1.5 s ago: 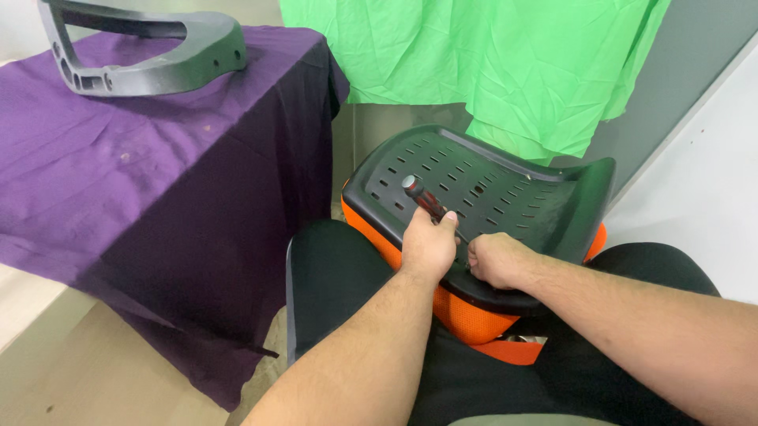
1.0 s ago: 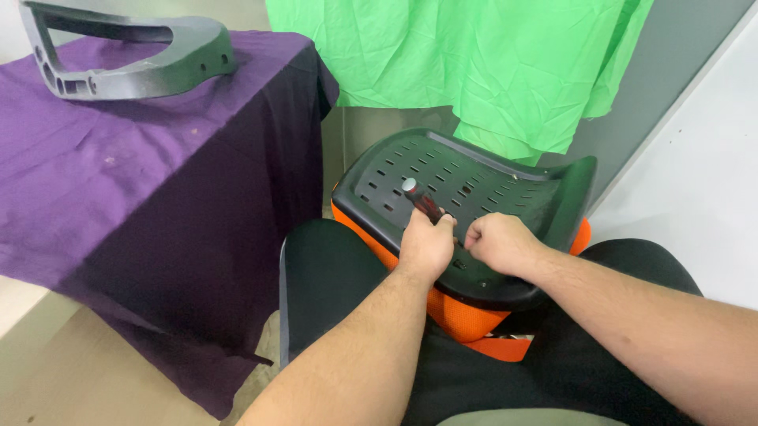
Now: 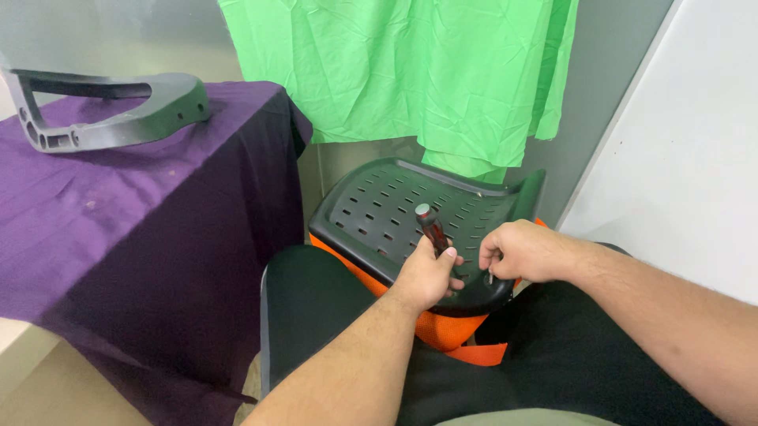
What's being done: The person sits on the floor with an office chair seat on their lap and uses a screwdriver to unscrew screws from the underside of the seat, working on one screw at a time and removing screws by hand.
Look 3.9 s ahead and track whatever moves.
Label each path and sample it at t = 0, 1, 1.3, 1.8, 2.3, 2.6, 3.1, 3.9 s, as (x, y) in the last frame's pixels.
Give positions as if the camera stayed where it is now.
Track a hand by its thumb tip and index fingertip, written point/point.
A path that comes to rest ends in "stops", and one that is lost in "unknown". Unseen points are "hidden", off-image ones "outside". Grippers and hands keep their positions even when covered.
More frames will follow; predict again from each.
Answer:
red and black screwdriver: (441, 241) (436, 240) (438, 242) (440, 243) (448, 242) (463, 244) (478, 229) (482, 216)
small metal screw: (490, 276) (480, 277) (478, 278) stops
left hand: (453, 249)/(450, 244) (449, 248)/(446, 245) (449, 248)/(448, 244) (452, 252)/(451, 245) (460, 255)/(458, 247) (471, 258)/(461, 247) (478, 275)/(469, 269) (474, 273)/(475, 268)
right hand: (500, 271)/(489, 267) (473, 279)/(482, 273) (484, 272)/(474, 268) (480, 277)/(497, 269) (469, 270)/(469, 256) (461, 254)/(451, 240) (474, 238)/(473, 230) (477, 214)/(489, 216)

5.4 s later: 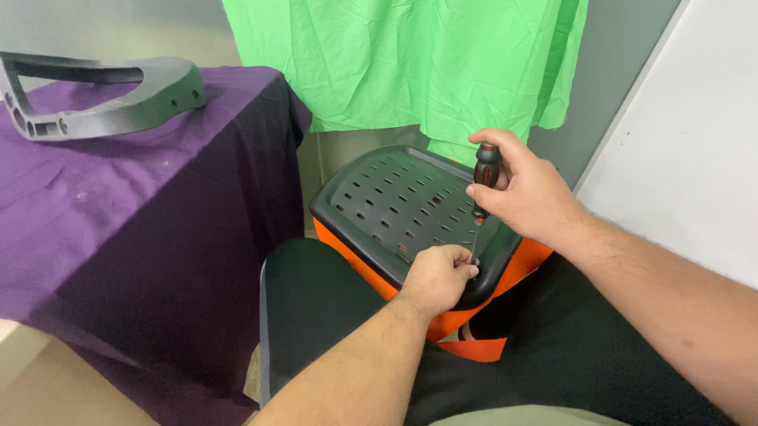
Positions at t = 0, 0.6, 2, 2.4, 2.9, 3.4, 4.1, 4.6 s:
left hand: (475, 271)/(471, 267) (474, 274)/(473, 267) (483, 225)/(482, 209) (486, 223)/(478, 210) (472, 210)/(484, 206) (473, 270)/(469, 266) (496, 227)/(481, 206) (489, 223)/(476, 211)
right hand: (475, 193)/(475, 147) (475, 188)/(473, 148) (492, 154)/(469, 147) (490, 151)/(480, 150) (496, 153)/(475, 144) (486, 161)/(470, 141) (490, 152)/(463, 142) (481, 155)/(477, 155)

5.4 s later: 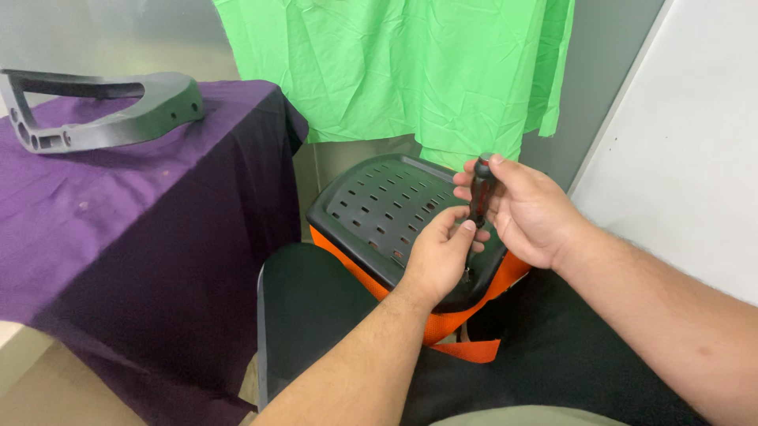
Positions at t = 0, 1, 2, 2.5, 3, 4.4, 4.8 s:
right hand: (498, 159)/(473, 170) (493, 156)/(482, 157) (492, 155)/(484, 155) (505, 154)/(474, 160) stops

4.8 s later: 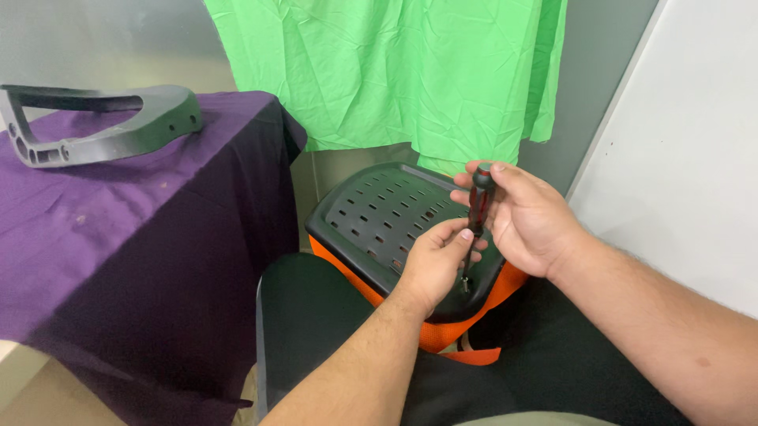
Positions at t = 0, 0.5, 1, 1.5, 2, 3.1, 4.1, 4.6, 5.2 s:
right hand: (497, 164)/(474, 168) (495, 169)/(474, 169) (492, 167)/(478, 169) (488, 171)/(478, 172) (493, 167)/(474, 173) (493, 169)/(474, 172) (494, 170)/(472, 174) (488, 178)/(477, 167) (488, 183)/(465, 169)

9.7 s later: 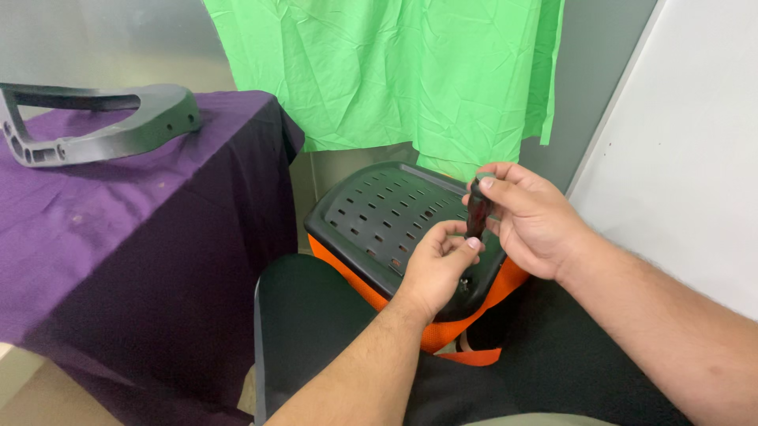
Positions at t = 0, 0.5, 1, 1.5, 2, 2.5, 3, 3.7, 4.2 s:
right hand: (485, 177)/(478, 171) (494, 182)/(472, 177) (500, 183)/(476, 176) (488, 187)/(478, 172) (488, 180)/(479, 175) (494, 185)/(473, 177) (492, 191)/(474, 173) (486, 186)/(477, 181) (495, 187)/(471, 181)

